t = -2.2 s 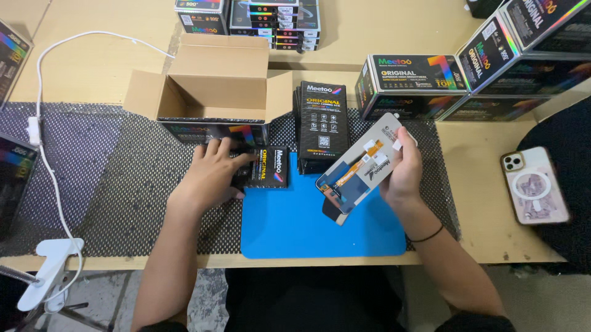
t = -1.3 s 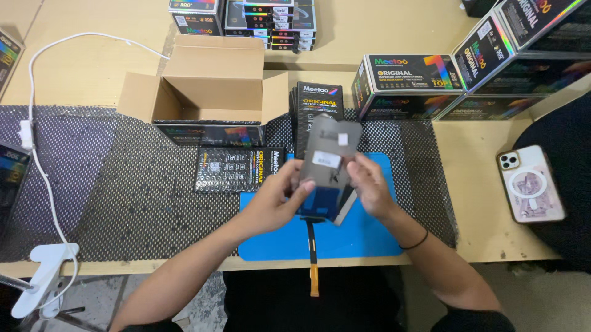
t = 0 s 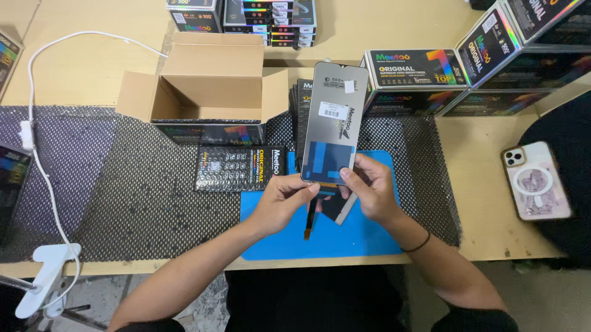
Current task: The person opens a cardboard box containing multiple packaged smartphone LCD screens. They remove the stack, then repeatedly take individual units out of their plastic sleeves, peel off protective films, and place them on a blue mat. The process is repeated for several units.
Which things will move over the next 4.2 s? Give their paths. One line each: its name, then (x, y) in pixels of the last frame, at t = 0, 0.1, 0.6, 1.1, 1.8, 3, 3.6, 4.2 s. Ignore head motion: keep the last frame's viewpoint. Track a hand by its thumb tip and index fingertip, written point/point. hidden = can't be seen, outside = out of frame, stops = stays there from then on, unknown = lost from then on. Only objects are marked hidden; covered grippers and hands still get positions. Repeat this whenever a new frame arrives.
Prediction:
smartphone LCD screen: (333, 124) (334, 123) (335, 124) (331, 123) (344, 114) (386, 91) (376, 96) (326, 128)
left hand: (316, 187)/(329, 188) (313, 184)/(325, 190) (313, 186)/(325, 202) (324, 188)/(326, 182) (314, 177)/(332, 189) (339, 234)/(341, 225) (338, 242)/(341, 234) (321, 195)/(336, 213)
right hand: (345, 170)/(334, 164) (345, 170)/(334, 162) (343, 171)/(333, 162) (338, 172)/(329, 159) (349, 163)/(339, 149) (385, 133)/(375, 123) (378, 138)/(366, 130) (337, 182)/(330, 174)

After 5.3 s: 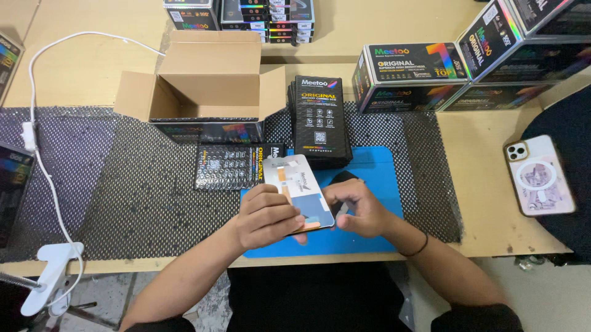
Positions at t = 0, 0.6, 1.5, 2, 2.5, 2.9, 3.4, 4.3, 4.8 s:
smartphone LCD screen: (298, 192) (262, 170) (340, 148) (324, 142) (263, 109) (279, 111) (305, 122) (302, 121) (297, 119)
clear printed protective film: hidden hidden (340, 148) (321, 152) (324, 165) (339, 169) (344, 172) (342, 171) (340, 170)
left hand: (312, 232)/(306, 222) (202, 167)/(214, 164) (316, 189)/(313, 167) (323, 187)/(319, 171) (289, 159)/(266, 135) (298, 171)/(272, 132) (310, 182)/(289, 140) (307, 177)/(289, 141) (303, 174)/(287, 137)
right hand: (336, 220)/(328, 218) (308, 192)/(315, 158) (393, 122)/(389, 123) (319, 175)/(323, 174) (373, 176)/(380, 173) (413, 165)/(407, 162) (412, 151)/(404, 152) (408, 149)/(400, 152) (405, 150)/(397, 153)

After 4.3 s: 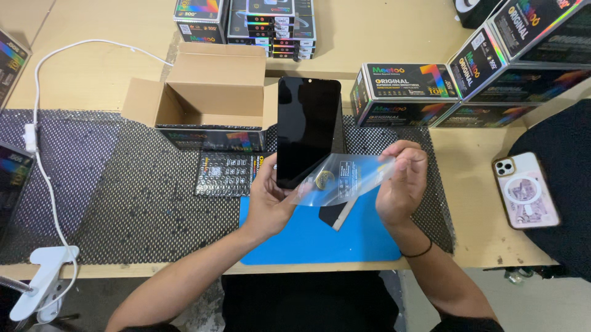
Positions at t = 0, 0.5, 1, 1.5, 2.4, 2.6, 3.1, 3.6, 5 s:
smartphone LCD screen: (307, 131) (302, 129) (303, 126) (300, 121) (278, 114) (283, 118) (308, 127) (324, 138) (334, 147)
clear printed protective film: (344, 180) (342, 178) (333, 180) (291, 221) (313, 197) (340, 180) (340, 179) (339, 168) (334, 147)
left hand: (309, 185)/(293, 150) (306, 182)/(291, 146) (306, 184)/(287, 143) (299, 180)/(281, 141) (296, 172)/(263, 127) (300, 177)/(268, 131) (303, 183)/(284, 137) (311, 188)/(301, 143) (310, 193)/(313, 156)
right hand: (407, 160)/(399, 163) (404, 161)/(396, 164) (384, 189)/(386, 182) (283, 277)/(284, 275) (351, 230)/(365, 212) (409, 189)/(406, 185) (403, 186)/(402, 187) (384, 151)/(393, 157) (335, 173)/(331, 169)

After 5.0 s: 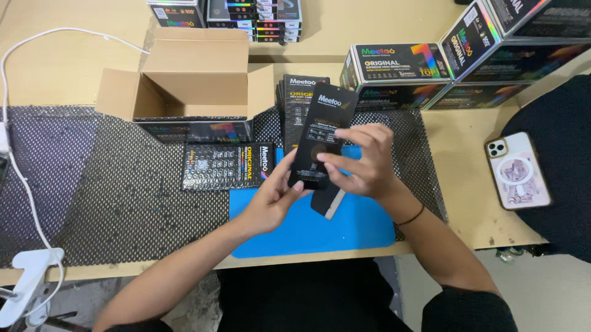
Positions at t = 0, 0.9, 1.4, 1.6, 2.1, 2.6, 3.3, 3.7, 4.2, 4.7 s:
smartphone LCD screen: (323, 136) (342, 148) (351, 136) (345, 145) (309, 194) (296, 222) (293, 224) (290, 224) stops
black Meetoo bubble sleeve: (229, 167) (229, 167) (240, 177) (255, 204) (287, 228) stops
black squeegee with white edge: (328, 200) (328, 200) (328, 200) (328, 200) (328, 200) (328, 200) (318, 196) (319, 199) (343, 212) (322, 278)
clear printed protective film: (323, 136) (342, 148) (351, 136) (345, 145) (309, 194) (296, 222) (293, 224) (290, 224) stops
left hand: (300, 184)/(302, 145) (304, 191)/(316, 154) (256, 170)/(244, 149) (257, 179)/(238, 169) (270, 204)/(265, 207) (271, 159)/(266, 174) (288, 196)/(279, 186) (277, 196)/(264, 187) (276, 195)/(265, 185) (282, 192)/(261, 186)
right hand: (325, 163)/(320, 158) (367, 133)/(360, 129) (381, 122)/(386, 98) (369, 125)/(378, 96) (322, 172)/(316, 141) (303, 203)/(293, 176) (328, 200)/(323, 188) (334, 207)/(325, 187) (355, 222)/(353, 198) (314, 270)/(311, 251)

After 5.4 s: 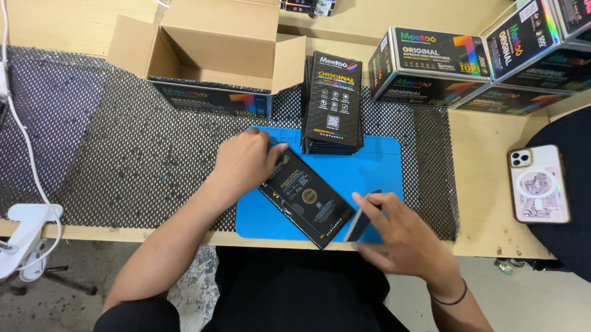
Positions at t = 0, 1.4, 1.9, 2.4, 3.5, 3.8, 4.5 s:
smartphone LCD screen: (301, 189) (302, 191) (302, 191) (295, 190) (304, 190) (289, 181) (364, 168)
black squeegee with white edge: (364, 218) (329, 217) (321, 215) (285, 192) (351, 186) (356, 182) (397, 187)
clear printed protective film: (301, 189) (302, 189) (301, 187) (290, 182) (304, 190) (289, 181) (364, 168)
left hand: (285, 144)/(262, 152) (294, 146)/(283, 148) (290, 145)/(281, 147) (271, 129)/(271, 133) (285, 186)/(265, 161) (273, 174)/(260, 147) (317, 196)/(318, 156)
right hand: (353, 245)/(354, 196) (350, 228)/(325, 219) (339, 225)/(323, 217) (300, 202)/(292, 194) (356, 180)/(349, 183) (343, 179)/(342, 173) (392, 144)/(392, 109)

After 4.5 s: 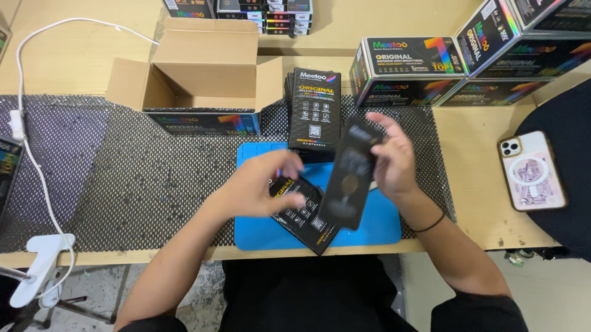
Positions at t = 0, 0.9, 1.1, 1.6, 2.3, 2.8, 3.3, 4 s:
smartphone LCD screen: (352, 173) (384, 134) (379, 138) (374, 137) (371, 115) (356, 130) (332, 167) hidden
black Meetoo bubble sleeve: (301, 208) (287, 209) (284, 210) (265, 207) (271, 175) (264, 168) (279, 165) (267, 133)
clear printed protective film: (352, 173) (384, 134) (379, 138) (374, 137) (371, 115) (356, 130) hidden hidden
left hand: (304, 204)/(302, 166) (279, 201)/(273, 189) (265, 212)/(249, 178) (286, 172)/(257, 156) (279, 193)/(284, 135) (289, 180)/(300, 140) (300, 183)/(311, 151) (233, 141)/(239, 125)
right hand: (374, 148)/(371, 115) (415, 126)/(421, 102) (411, 127)/(415, 103) (405, 129)/(410, 105) (404, 127)/(428, 102) (383, 140)/(407, 113) (324, 183)/(323, 155) (359, 150)/(356, 131)

